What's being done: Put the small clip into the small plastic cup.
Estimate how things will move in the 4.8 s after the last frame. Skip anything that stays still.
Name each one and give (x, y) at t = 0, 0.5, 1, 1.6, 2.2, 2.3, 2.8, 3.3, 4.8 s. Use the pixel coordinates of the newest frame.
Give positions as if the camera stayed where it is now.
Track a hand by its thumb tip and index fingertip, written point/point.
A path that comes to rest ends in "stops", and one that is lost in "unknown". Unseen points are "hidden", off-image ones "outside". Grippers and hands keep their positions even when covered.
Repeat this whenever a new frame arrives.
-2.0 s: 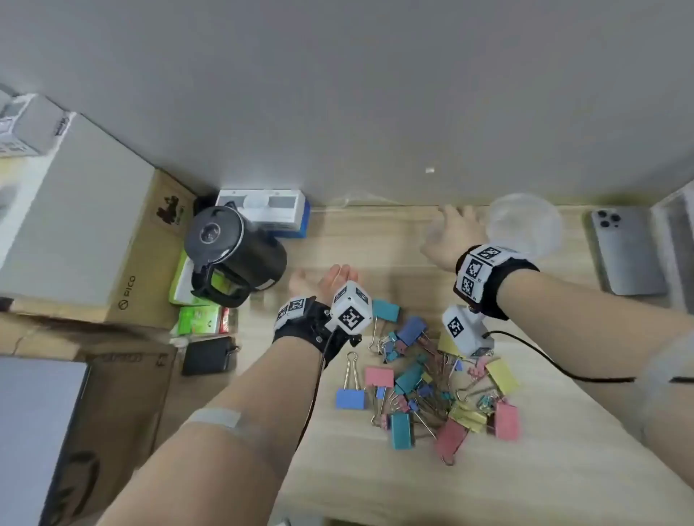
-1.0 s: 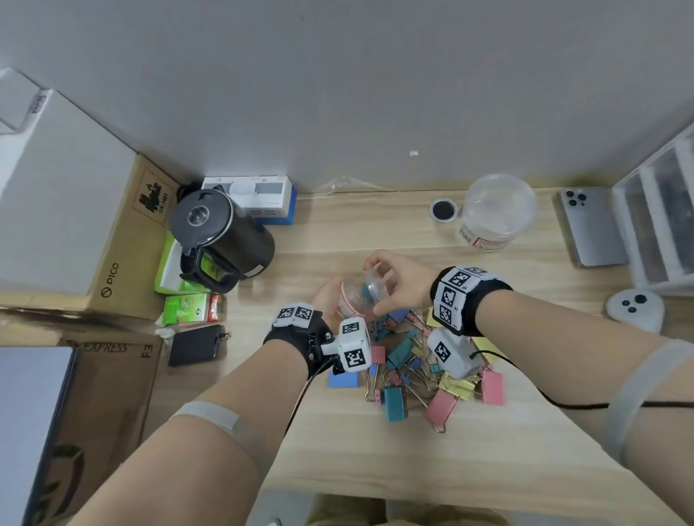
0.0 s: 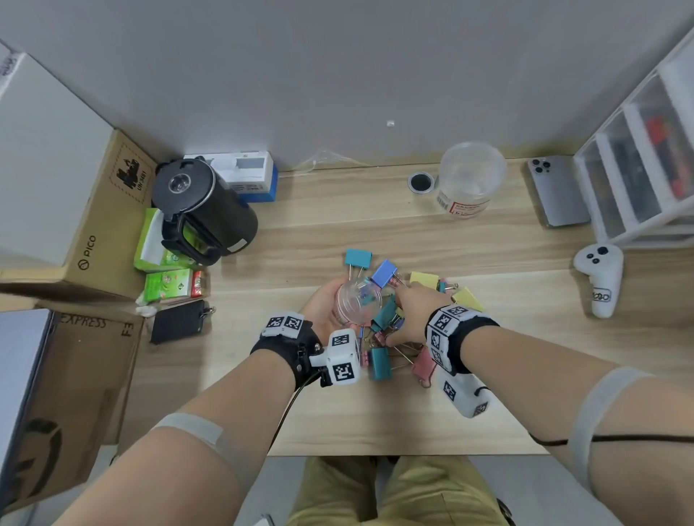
small clear plastic cup: (357, 303) (351, 308) (353, 306) (353, 301) (340, 299) (334, 302) (325, 315) (326, 310) (317, 312)
left hand: (356, 280)/(365, 298) (347, 285)/(363, 305) (346, 283)/(365, 304) (344, 278)/(360, 298) (332, 277)/(354, 295) (329, 280)/(352, 299) (318, 295)/(339, 313) (317, 290)/(339, 310) (305, 293)/(328, 314)
right hand: (386, 342)/(400, 307) (396, 321)/(393, 296) (398, 313)/(389, 310) (382, 283)/(385, 278) (373, 283)/(372, 278) (388, 302)/(393, 298) (381, 315)/(393, 302) (386, 315)/(381, 318) (370, 316)/(372, 306)

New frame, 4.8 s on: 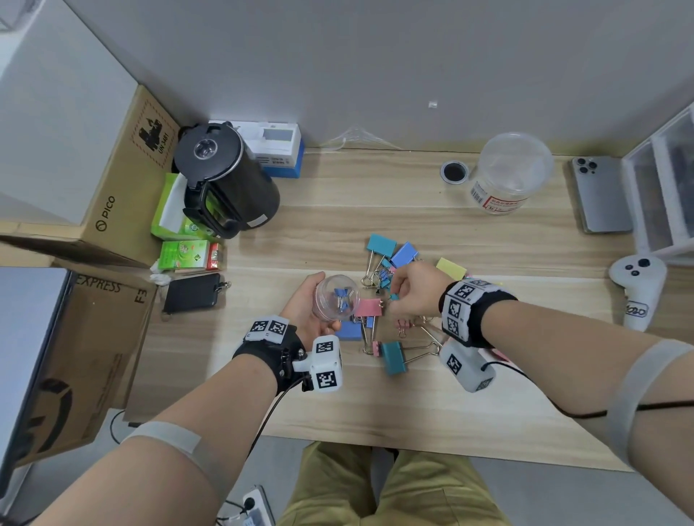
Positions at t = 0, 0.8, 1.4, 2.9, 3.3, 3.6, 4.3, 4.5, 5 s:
small clear plastic cup: (337, 297) (340, 290) (323, 308) (332, 314) (338, 306) (330, 308) (318, 312) stops
large pink binder clip: (369, 308) (369, 308) (369, 308) (369, 308) (369, 308) (369, 308) (365, 295) (366, 292) (345, 325)
left hand: (326, 276)/(348, 300) (331, 267)/(355, 288) (312, 285)/(333, 312) (321, 293)/(341, 314) (332, 280)/(353, 305) (318, 286)/(343, 309) (305, 290)/(330, 318) stops
right hand: (392, 307)/(395, 297) (358, 273)/(351, 270) (367, 349)/(373, 347) (386, 323)/(396, 317) (344, 312)/(344, 297) (360, 286)/(360, 283) (361, 318)/(389, 316) (360, 312)/(393, 313) (361, 343)/(384, 338)

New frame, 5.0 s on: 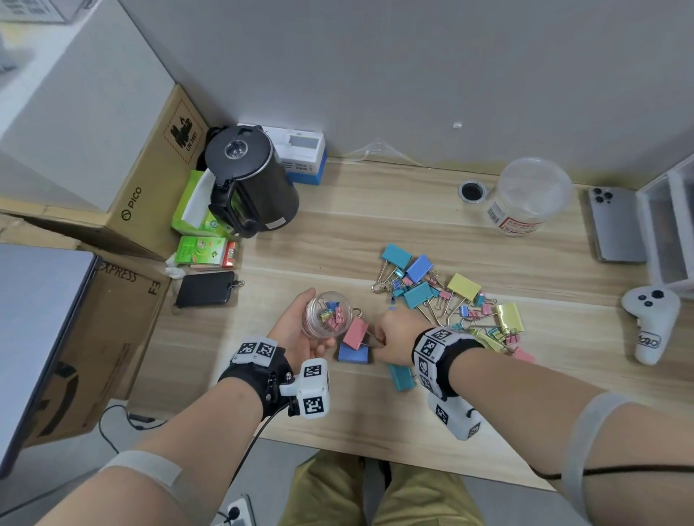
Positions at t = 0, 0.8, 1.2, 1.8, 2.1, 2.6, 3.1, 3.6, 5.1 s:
small clear plastic cup: (327, 314) (328, 314) (331, 310) (335, 306) (339, 303) (346, 296) stops
left hand: (317, 292)/(342, 320) (316, 290)/(340, 316) (319, 287)/(343, 313) (323, 283)/(345, 308) (329, 279)/(349, 307) (337, 272)/(357, 304) (332, 271)/(353, 302) (329, 273)/(352, 300) (334, 271)/(356, 296)
right hand: (372, 353)/(395, 349) (398, 314)/(398, 288) (387, 321)/(393, 291) (388, 322)/(396, 288) (373, 321)/(377, 287) (375, 309)/(372, 297) (392, 312)/(383, 307) (398, 311)/(387, 304) (400, 330)/(391, 299)

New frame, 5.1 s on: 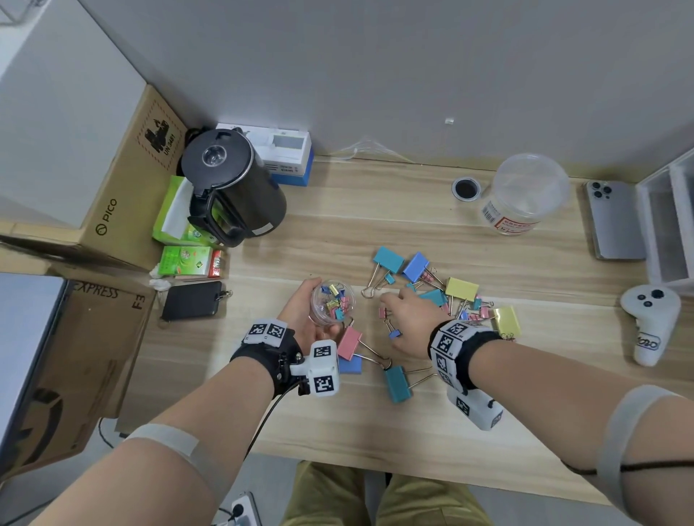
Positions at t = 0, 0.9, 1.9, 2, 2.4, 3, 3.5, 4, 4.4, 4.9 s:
small clear plastic cup: (332, 304) (333, 304) (337, 302) (335, 303) (331, 299) (327, 296) (329, 294) (337, 290) (347, 281) (343, 282)
small teal binder clip: hidden hidden hidden hidden (407, 294) (391, 285) (395, 302) (400, 321) (400, 321) (394, 316)
left hand: (324, 280)/(348, 304) (322, 281)/(348, 306) (328, 281)/(350, 304) (325, 283)/(348, 306) (323, 280)/(344, 301) (316, 277)/(340, 297) (318, 274)/(340, 295) (328, 270)/(348, 293) (338, 261)/(359, 283) (334, 263)/(356, 285)
right hand: (394, 338)/(384, 305) (409, 327)/(394, 319) (373, 282)/(365, 281) (399, 280)/(388, 278) (416, 293)/(402, 284) (395, 291)/(388, 286) (399, 295)/(383, 287) (393, 294)/(384, 290) (411, 281)/(407, 285) (388, 319)/(401, 317)

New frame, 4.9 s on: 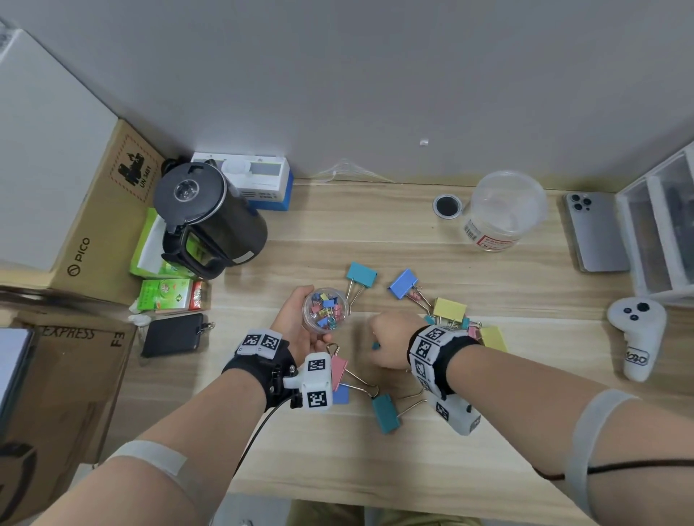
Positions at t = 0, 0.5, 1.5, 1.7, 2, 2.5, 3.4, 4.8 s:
small clear plastic cup: (325, 309) (339, 300) (355, 305) (365, 310) (372, 318) (417, 344) (389, 326) (391, 319)
large yellow binder clip: (492, 338) (492, 338) (492, 338) (492, 338) (492, 338) (492, 324) (503, 302) (503, 302)
left hand: (315, 290)/(339, 311) (330, 280)/(350, 302) (354, 284)/(369, 304) (364, 286)/(382, 309) (371, 298)/(389, 318) (425, 325)/(432, 347) (388, 305)/(418, 325) (393, 283)/(411, 316)
right hand: (373, 345)/(387, 342) (402, 265)/(415, 271) (367, 303)/(355, 293) (381, 307)/(367, 289) (462, 296)/(465, 294) (497, 345)/(491, 343) (470, 355)/(477, 335) (400, 319)/(387, 298)

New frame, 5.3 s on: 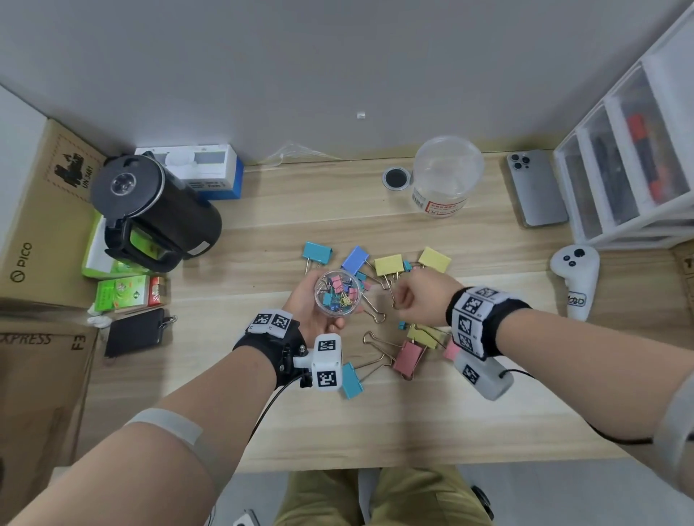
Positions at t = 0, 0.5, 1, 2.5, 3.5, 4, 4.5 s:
left hand: (332, 272)/(363, 294) (325, 279)/(351, 303) (344, 282)/(362, 304) (327, 275)/(357, 295) (326, 285)/(348, 306) (324, 285)/(346, 308) (332, 277)/(351, 297)
right hand: (400, 312)/(399, 308) (396, 308)/(400, 306) (348, 280)/(361, 292) (402, 290)/(402, 268) (409, 293)/(407, 281) (404, 290)/(412, 283) (355, 281)/(359, 277)

